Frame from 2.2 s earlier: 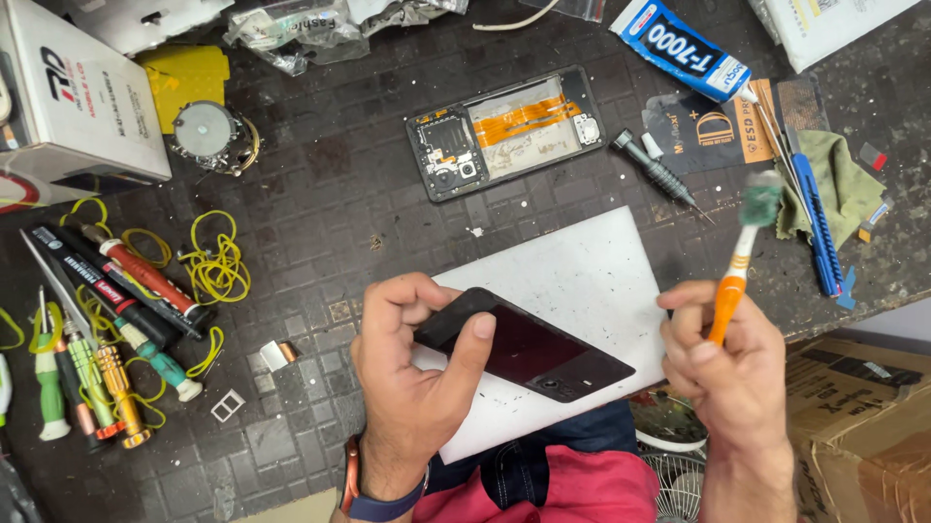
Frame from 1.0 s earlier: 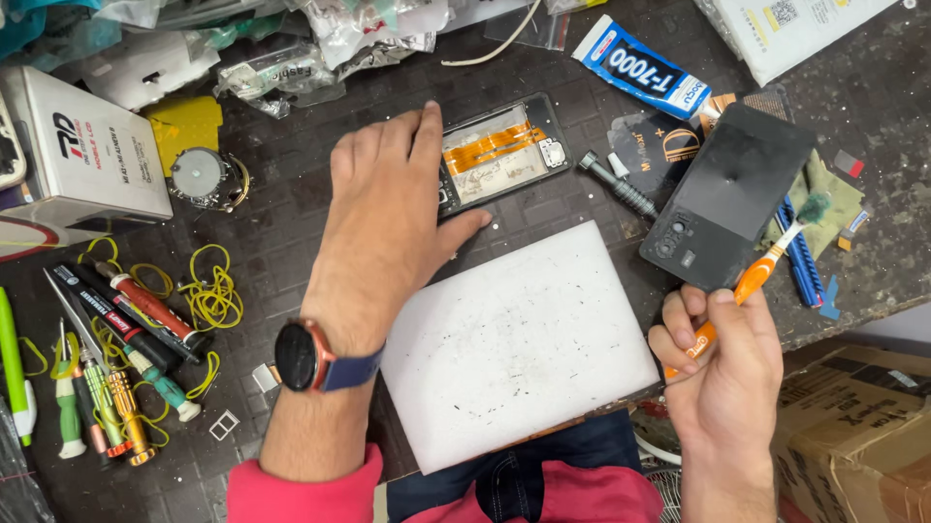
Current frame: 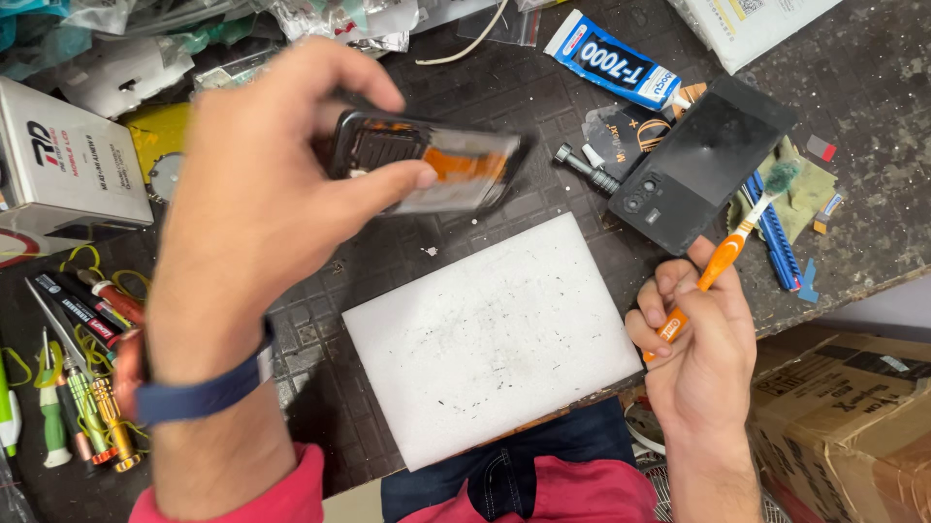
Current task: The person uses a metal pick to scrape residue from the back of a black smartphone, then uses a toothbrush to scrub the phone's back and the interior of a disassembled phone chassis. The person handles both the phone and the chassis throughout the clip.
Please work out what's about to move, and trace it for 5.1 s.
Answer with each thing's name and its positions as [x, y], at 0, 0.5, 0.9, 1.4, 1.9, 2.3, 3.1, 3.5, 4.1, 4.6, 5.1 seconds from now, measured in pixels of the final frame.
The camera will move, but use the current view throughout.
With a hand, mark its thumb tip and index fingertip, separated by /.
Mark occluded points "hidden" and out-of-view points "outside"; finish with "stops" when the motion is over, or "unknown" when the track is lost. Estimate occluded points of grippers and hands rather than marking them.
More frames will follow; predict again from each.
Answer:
black smartphone back cover: [703, 164] [690, 164] [711, 159] [678, 163] stops
orange and white toothbrush: [720, 261] [725, 265] [753, 273] [763, 331] [643, 422] [596, 420] [640, 420] [626, 435] [624, 442] [623, 438] [622, 434]
phone chassis with orange flex cable: [429, 163] [449, 337] [479, 335] [484, 347] [484, 349] [478, 338] [494, 325] stops
left hand: [412, 177]/[373, 103] [470, 297]/[459, 264] [501, 284]/[473, 250] [512, 303]/[488, 273] [510, 296]/[488, 272] [506, 291]/[484, 266] [513, 312]/[482, 248] stops
right hand: [684, 287]/[691, 239] [679, 293]/[692, 241] [698, 304]/[748, 243] [702, 337]/[760, 318] [553, 437]/[642, 368] [531, 444]/[589, 371] [623, 434]/[656, 381] [639, 480]/[611, 410] [651, 500]/[599, 418] [644, 499]/[603, 411] [653, 515]/[612, 423]

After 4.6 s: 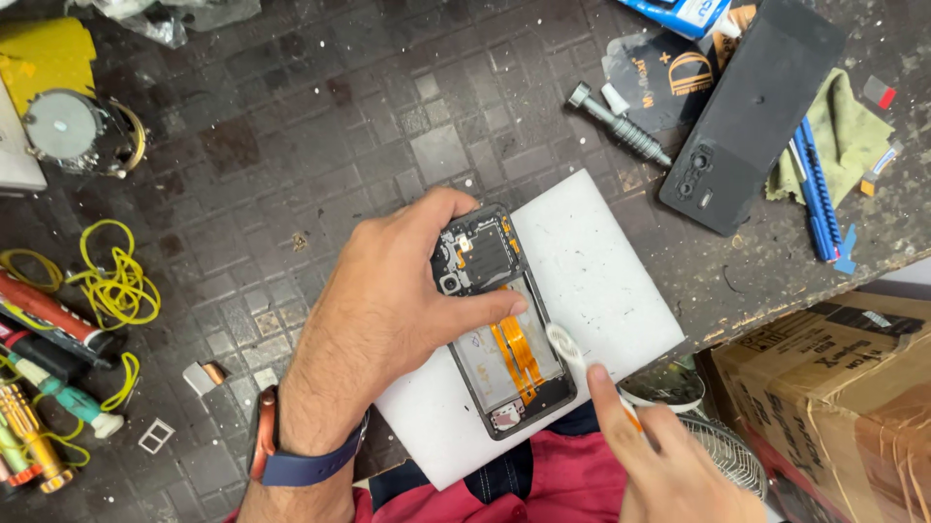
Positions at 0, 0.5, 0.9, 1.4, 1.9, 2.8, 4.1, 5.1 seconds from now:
orange and white toothbrush: [623, 407] [619, 399] [654, 408] [600, 400] [611, 410] [535, 449] [751, 339] [754, 299]
phone chassis with orange flex cable: [505, 321] [504, 316] [504, 318] [491, 320] [492, 301] [493, 298] [565, 298] [586, 381]
left hand: [517, 298]/[475, 216] [517, 297]/[476, 220] [519, 300]/[477, 222] [514, 301]/[468, 226] [508, 276]/[460, 215] [508, 276]/[457, 213] [467, 221]/[484, 201] [525, 424]/[549, 375]
right hand: [640, 464]/[606, 383] [646, 476]/[612, 391] [639, 443]/[672, 385] [557, 403]/[601, 372] [615, 429]/[631, 401] [567, 476]/[545, 449] [649, 392]/[668, 356] [684, 323]/[681, 297]

